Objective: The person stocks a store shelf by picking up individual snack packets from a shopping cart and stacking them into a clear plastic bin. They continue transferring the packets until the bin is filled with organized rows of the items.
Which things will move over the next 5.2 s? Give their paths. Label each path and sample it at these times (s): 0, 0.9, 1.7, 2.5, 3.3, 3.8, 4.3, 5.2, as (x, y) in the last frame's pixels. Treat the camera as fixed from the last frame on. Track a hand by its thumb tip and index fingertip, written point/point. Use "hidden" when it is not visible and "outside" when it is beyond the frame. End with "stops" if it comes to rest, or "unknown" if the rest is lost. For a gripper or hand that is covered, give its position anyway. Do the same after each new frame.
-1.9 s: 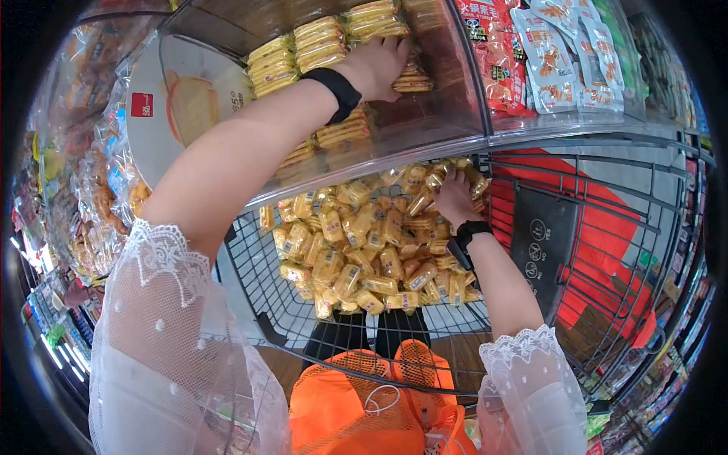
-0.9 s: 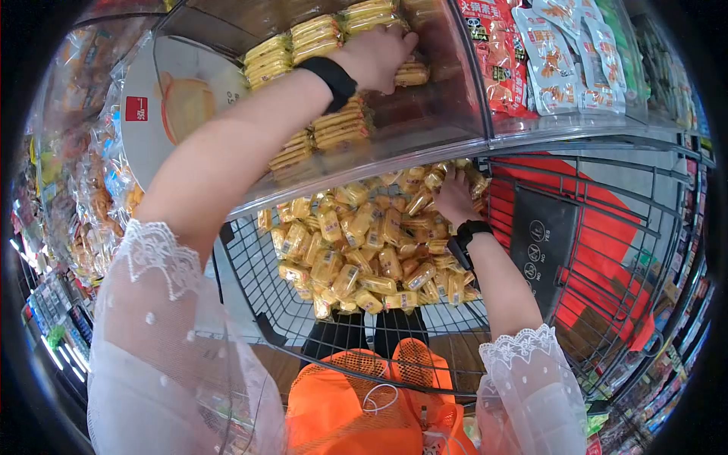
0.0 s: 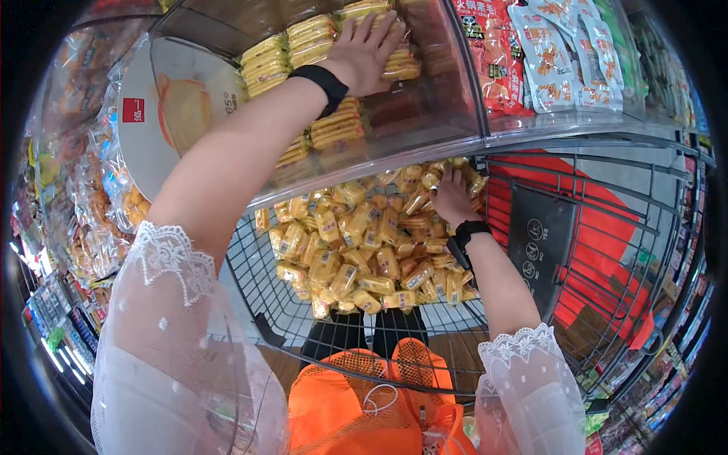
handful of yellow snack packets: (446, 173) (453, 206) (387, 39) (410, 77) (409, 69) (405, 74) (397, 68) (384, 57)
left hand: (386, 80)/(400, 28) (396, 76)/(385, 41) (422, 51)/(382, 38) (411, 98)/(394, 58) (418, 83)/(393, 52) (410, 91)/(401, 52) (415, 102)/(417, 86) (403, 102)/(419, 103)
right hand: (434, 194)/(452, 166) (455, 191)/(445, 188) (556, 161)/(531, 80) (477, 192)/(492, 140) (441, 208)/(448, 151) (411, 217)/(426, 159) (428, 227)/(439, 170) (420, 225)/(422, 187)

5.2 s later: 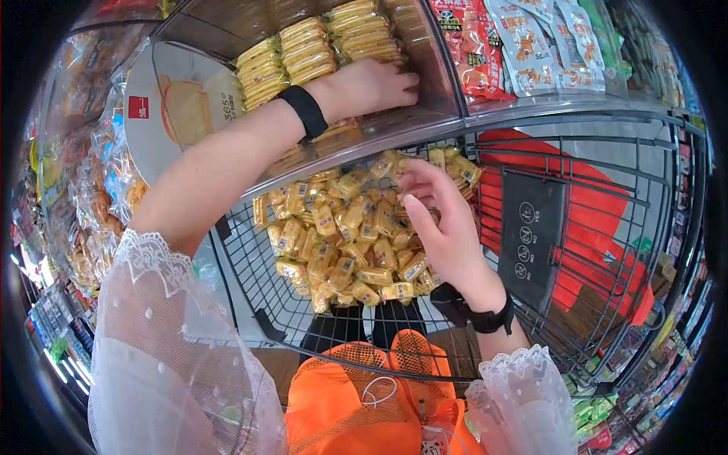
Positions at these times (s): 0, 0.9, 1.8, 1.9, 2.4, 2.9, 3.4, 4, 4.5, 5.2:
yellow snack packet: hidden (414, 179) (376, 100) (377, 103) (373, 108) (391, 107) (393, 102) (396, 105) (391, 107) (387, 111)
left hand: (390, 94)/(405, 95) (368, 99)/(376, 86) (364, 107)/(376, 107) (367, 107)/(375, 105) (378, 121)/(376, 100) (367, 112)/(359, 109) (372, 122)/(359, 118) (384, 109)/(382, 90) (401, 111)/(400, 89) (394, 102)/(399, 70)
right hand: (408, 203)/(409, 167) (419, 194)/(427, 179) (423, 86)/(413, 76) (416, 91)/(407, 81) (399, 91)/(394, 83) (466, 117)/(441, 71) (478, 214)/(465, 175) (457, 225)/(443, 187) (432, 233)/(417, 199) (416, 247)/(403, 219)

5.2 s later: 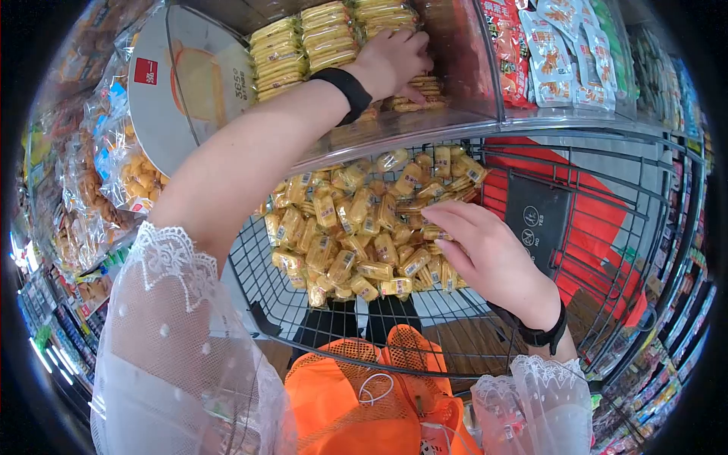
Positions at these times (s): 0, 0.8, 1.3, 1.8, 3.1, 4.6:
left hand: (417, 97)/(425, 65) (410, 108)/(438, 103) (403, 35)/(362, 26) (375, 78)/(375, 71) (351, 78)/(329, 78) (326, 242)/(324, 233)
right hand: (446, 244)/(435, 215) (444, 261)/(435, 236) (447, 263)/(439, 237) (444, 254)/(433, 227) (447, 260)/(440, 235) (355, 186)/(349, 169)

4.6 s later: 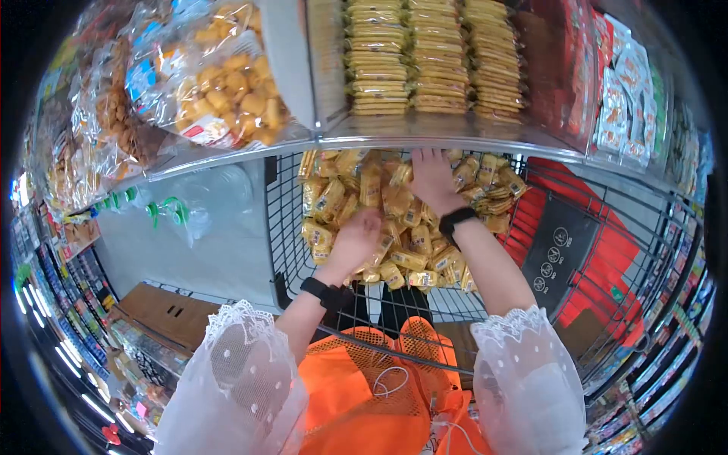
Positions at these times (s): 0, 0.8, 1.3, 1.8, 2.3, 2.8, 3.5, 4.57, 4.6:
bunch of yellow snack packets: hidden (330, 202) (325, 201) (346, 259) (358, 225) (325, 234) (333, 226) (317, 227) (315, 226)
left hand: (380, 223)/(376, 213) (320, 199)/(327, 184) (308, 204)/(325, 192) (338, 233)/(364, 233) (357, 224)/(370, 213) (302, 220)/(329, 213) (324, 218)/(341, 208) (313, 228)/(319, 210) (310, 227)/(317, 209)
right hand: (415, 173)/(413, 155) (375, 163)/(370, 147) (378, 204)/(382, 183) (375, 270)/(362, 259) (361, 247)/(375, 213) (342, 172)/(339, 160) (391, 218)/(386, 203) (348, 163)/(351, 154) (346, 157)/(348, 144)

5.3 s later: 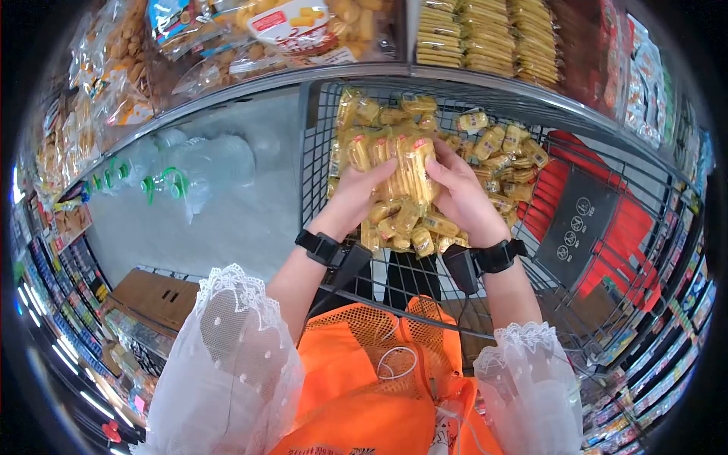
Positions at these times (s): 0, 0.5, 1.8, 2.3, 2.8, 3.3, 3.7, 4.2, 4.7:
bunch of yellow snack packets: (394, 163) (498, 163) outside outside outside outside outside stops
left hand: (393, 161)/(397, 147) (497, 188)/(468, 128) outside outside (484, 4)/outside outside (610, 203)/(600, 188) (446, 183)/(435, 188) (378, 145)/(398, 149)
right hand: (434, 149)/(412, 140) (492, 194)/(492, 160) (664, 248)/(647, 181) (657, 249)/(637, 177) (656, 262)/(643, 197) (640, 244)/(639, 188) (518, 174)/(514, 163) (477, 171)/(488, 158) (442, 158)/(440, 135)

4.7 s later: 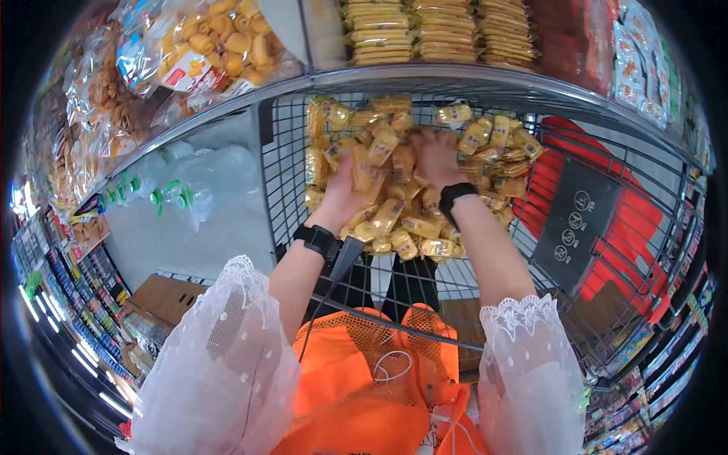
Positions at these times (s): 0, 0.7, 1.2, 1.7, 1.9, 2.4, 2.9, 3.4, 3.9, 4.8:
bunch of yellow snack packets: (361, 167) (376, 158) (348, 197) (334, 164) (344, 166) (372, 150) (406, 150) outside (391, 2) outside
left hand: (341, 151)/(363, 152) (357, 141)/(387, 140) (347, 180)/(354, 173) (335, 162)/(336, 149) (342, 164)/(343, 149) (371, 156)/(369, 144) (435, 175)/(380, 126) (419, 9)/outside (359, 20)/outside (418, 24)/(434, 17)
right hand: (421, 157)/(418, 133) (430, 154)/(411, 157) (377, 175)/(384, 151) (385, 159)/(402, 137) (400, 150)/(400, 145) (380, 168)/(386, 152) (393, 197)/(416, 143) (503, 249)/(547, 159) (550, 239)/(584, 164) (533, 234)/(561, 162)

